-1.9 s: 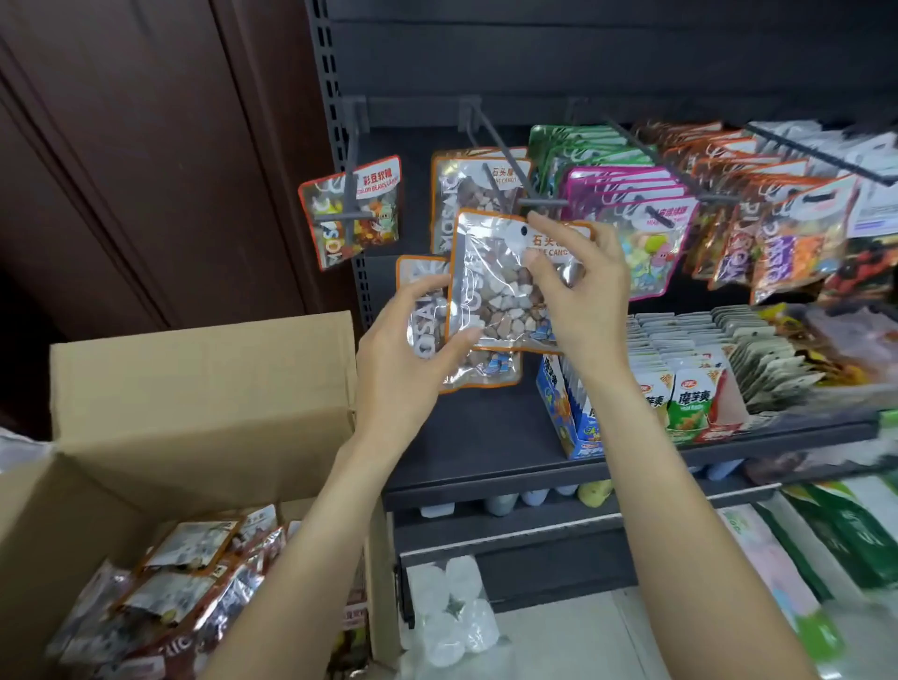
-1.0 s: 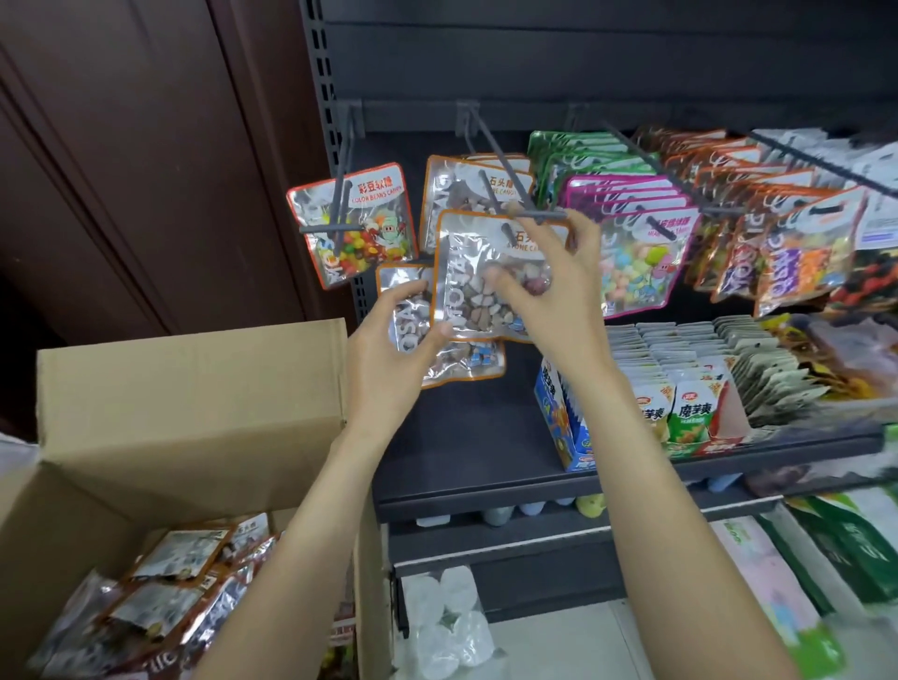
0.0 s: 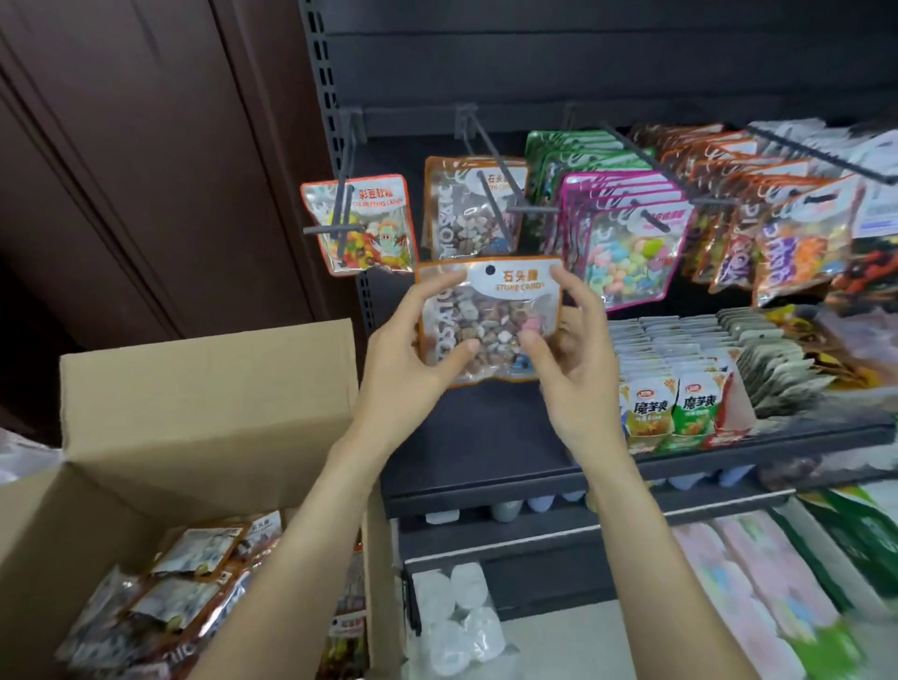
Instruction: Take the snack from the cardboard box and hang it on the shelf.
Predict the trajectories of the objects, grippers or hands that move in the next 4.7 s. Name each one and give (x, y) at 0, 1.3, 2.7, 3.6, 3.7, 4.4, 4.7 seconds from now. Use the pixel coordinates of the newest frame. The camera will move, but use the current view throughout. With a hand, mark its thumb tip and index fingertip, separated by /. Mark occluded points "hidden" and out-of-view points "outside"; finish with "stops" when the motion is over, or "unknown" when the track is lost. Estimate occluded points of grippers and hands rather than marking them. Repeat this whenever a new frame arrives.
orange-edged stone candy packet: (490, 320) (487, 214) stops
vitamin C gummy packet: hidden hidden hidden (155, 532) (130, 495) (105, 514) (99, 505)
colorful jelly bean packet: hidden hidden hidden (177, 557) (158, 514) (139, 526) (163, 512)
colorful jelly bean packet: hidden hidden hidden hidden hidden (129, 471) (155, 460)
left hand: (473, 339)/(461, 272) (475, 341)/(480, 276) (181, 671)/(224, 606) (163, 552)/(155, 548) (132, 501)/(117, 506) (123, 479)/(148, 458) (149, 498)/(167, 440)
right hand: (525, 324)/(551, 265) (489, 346)/(481, 303) (252, 619)/(270, 578) (262, 515)/(272, 508) (264, 479)/(273, 484) (252, 455)/(237, 450) (261, 447)/(242, 442)

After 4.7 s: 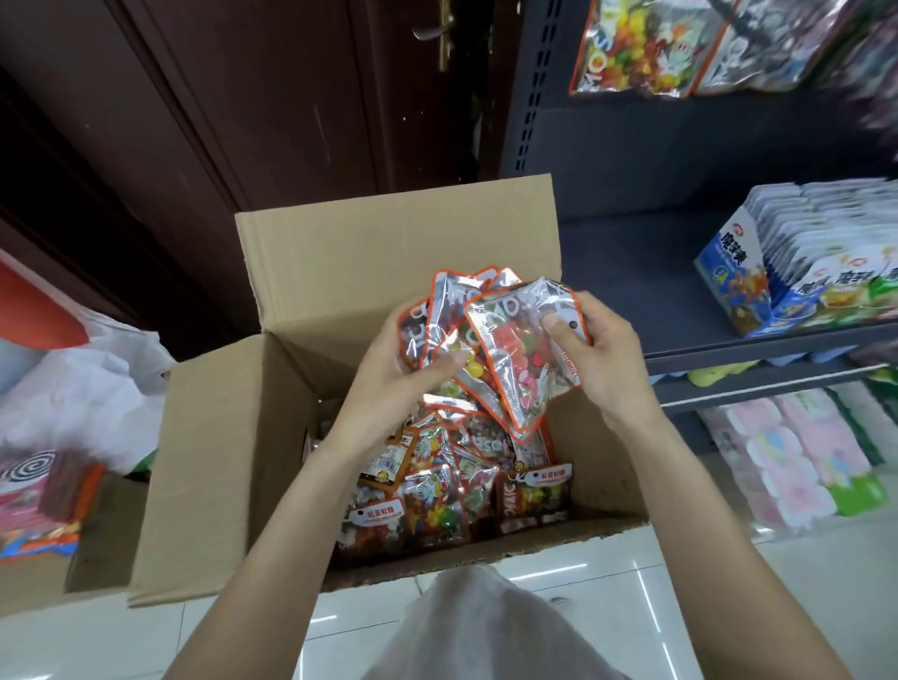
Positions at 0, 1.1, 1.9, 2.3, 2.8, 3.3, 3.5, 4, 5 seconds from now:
vitamin C gummy packet: (525, 353) outside (745, 71) outside outside outside outside outside hidden
colorful jelly bean packet: (474, 372) (764, 327) (676, 250) (655, 225) (695, 192) (787, 144) (755, 123) (742, 107) outside
colorful jelly bean packet: (452, 320) hidden hidden (719, 133) (747, 128) (885, 213) (882, 189) (836, 181) (764, 192)
vitamin C gummy packet: hidden hidden hidden hidden hidden (626, 195) (629, 177) (608, 176) (607, 184)
left hand: (474, 356)/(443, 301) (685, 298)/(755, 206) (637, 221)/(646, 135) (615, 204)/(599, 122) (634, 179)/(618, 134) (692, 227)/(675, 165) (703, 200)/(680, 133) (682, 202)/(656, 136) (648, 222)/(637, 163)
right hand: (545, 309)/(537, 301) (841, 169)/outside (714, 57)/(724, 9) (641, 24)/outside (689, 216)/(726, 158) (793, 149)/(844, 64) (774, 120)/(809, 34) (736, 94)/(774, 24) (673, 219)/(696, 172)

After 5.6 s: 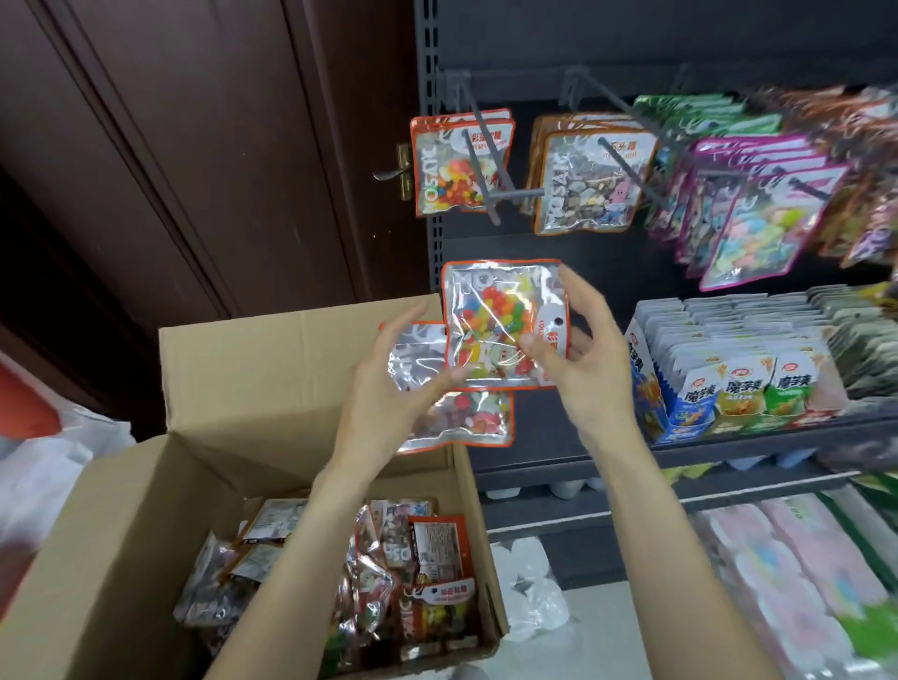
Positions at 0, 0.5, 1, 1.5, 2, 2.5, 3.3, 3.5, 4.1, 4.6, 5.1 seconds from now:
colorful jelly bean packet: (505, 324) (500, 269) (491, 264) (469, 181) (474, 165) (474, 165) (474, 165) hidden hidden hidden hidden
vitamin C gummy packet: (449, 388) (441, 360) (449, 359) (412, 345) (457, 313) (493, 295) (484, 238) (471, 190) stops
left hand: (472, 372)/(434, 303) (436, 312)/(429, 334) (443, 305)/(447, 322) (412, 314)/(398, 289) (450, 329)/(425, 259) (495, 330)/(446, 249) (480, 254)/(442, 183) (463, 202)/(424, 137) (353, 393)/(353, 373) (310, 541)/(317, 503) (347, 562)/(360, 493)
right hand: (520, 337)/(555, 271) (509, 259)/(510, 199) (505, 280)/(528, 209) (484, 204)/(497, 143) (498, 334)/(517, 272) (541, 318)/(580, 267) (519, 263)/(530, 213) (493, 221)/(511, 173) (452, 402)/(437, 394) (376, 533)/(359, 497) (366, 565)/(378, 494)

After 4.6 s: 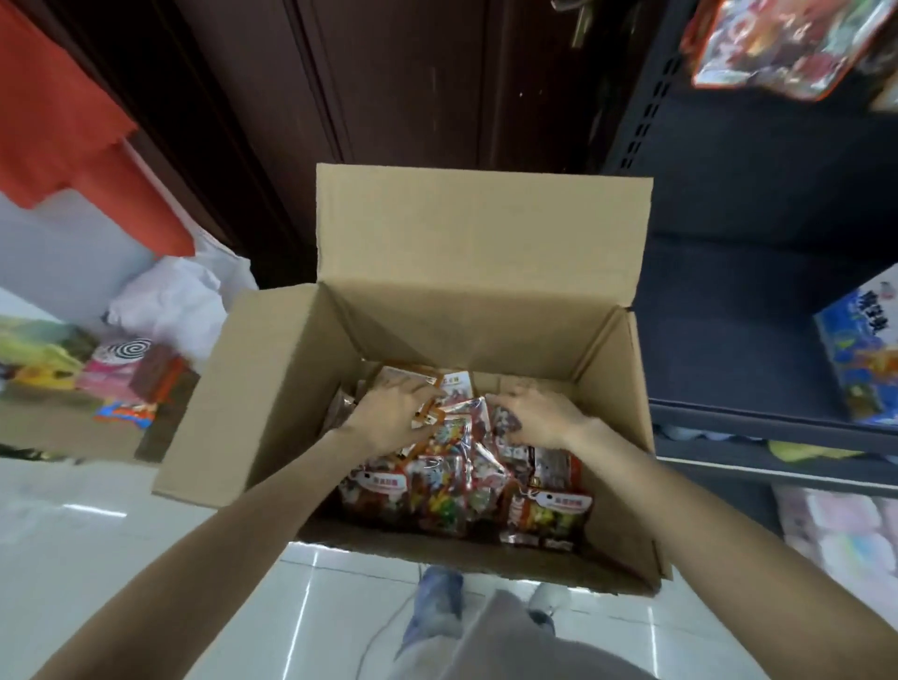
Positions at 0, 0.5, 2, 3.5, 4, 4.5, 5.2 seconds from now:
orange-edged stone candy packet: hidden hidden (570, 340) outside outside outside outside
colorful jelly bean packet: hidden hidden (458, 313) outside outside outside outside
vitamin C gummy packet: hidden hidden (476, 255) hidden hidden outside outside
left hand: (438, 422)/(445, 387) (459, 446)/(476, 385) (459, 279)/(462, 273) outside outside outside outside
right hand: (502, 433)/(486, 392) (477, 455)/(494, 391) (597, 339)/(600, 321) outside outside outside outside

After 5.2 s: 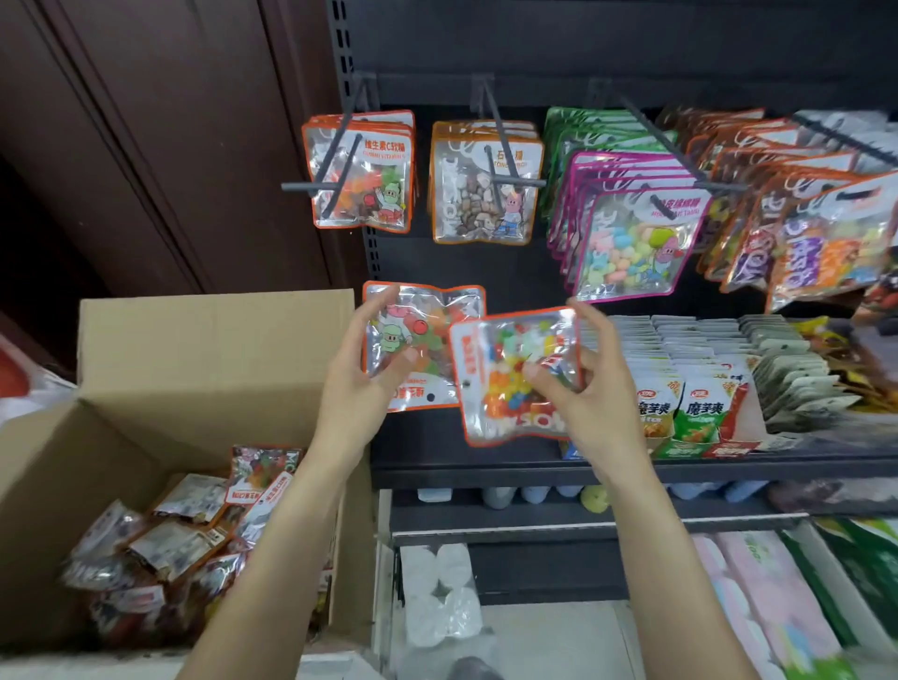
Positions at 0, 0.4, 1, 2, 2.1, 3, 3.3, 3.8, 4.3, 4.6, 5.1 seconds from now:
colorful jelly bean packet: (516, 374) (460, 353) (301, 276) (346, 183) (354, 177) (338, 166) (338, 166) (338, 166) (338, 166) hidden hidden
vitamin C gummy packet: (421, 345) (394, 399) (282, 326) (261, 276) (259, 285) (349, 325) (358, 294) (340, 270) (359, 233) (368, 178) (378, 190)
left hand: (415, 348)/(402, 291) (425, 377)/(390, 337) (294, 306)/(250, 250) (246, 269)/(234, 217) (241, 274)/(229, 226) (299, 303)/(273, 237) (287, 259)/(285, 258) (289, 221)/(271, 196) (339, 239)/(316, 184) (344, 188)/(328, 132) (311, 194)/(295, 140)
right hand: (521, 364)/(561, 303) (475, 357)/(527, 313) (357, 255)/(361, 205) (379, 202)/(387, 158) (388, 218)/(410, 203) (366, 311)/(389, 280) (380, 315)/(417, 304) (353, 246)/(367, 185) (369, 219)/(389, 180) (366, 211)/(391, 158) (350, 258)/(374, 215)

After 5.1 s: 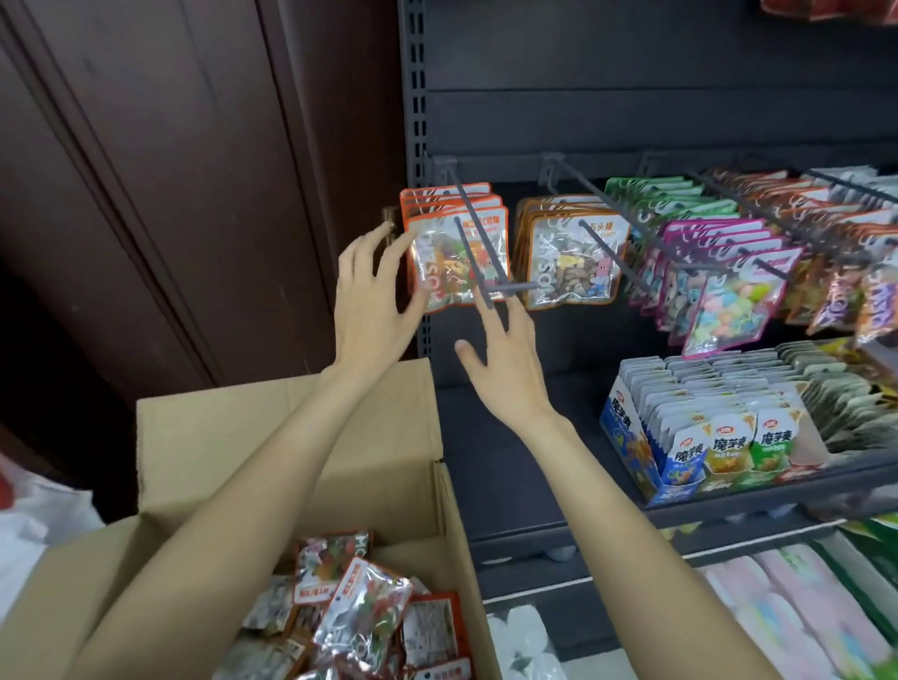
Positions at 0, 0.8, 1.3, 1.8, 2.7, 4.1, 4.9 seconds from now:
orange packet with white label: hidden (259, 603) (259, 603) (259, 603) (275, 627) (270, 548) (340, 503)
bunch of orange-edged candy packets: hidden (315, 578) (315, 578) (315, 578) (303, 601) (312, 522) (432, 531)
left hand: (426, 280)/(407, 230) (258, 659)/(264, 600) (297, 666)/(286, 584) outside/(281, 607) outside/(296, 575) (262, 547)/(252, 512) (347, 512)/(318, 451)
right hand: (462, 337)/(477, 292) (331, 619)/(312, 586) (317, 610)/(333, 541) (309, 647)/(291, 583) (321, 639)/(341, 562) (340, 533)/(348, 522) (459, 507)/(467, 494)

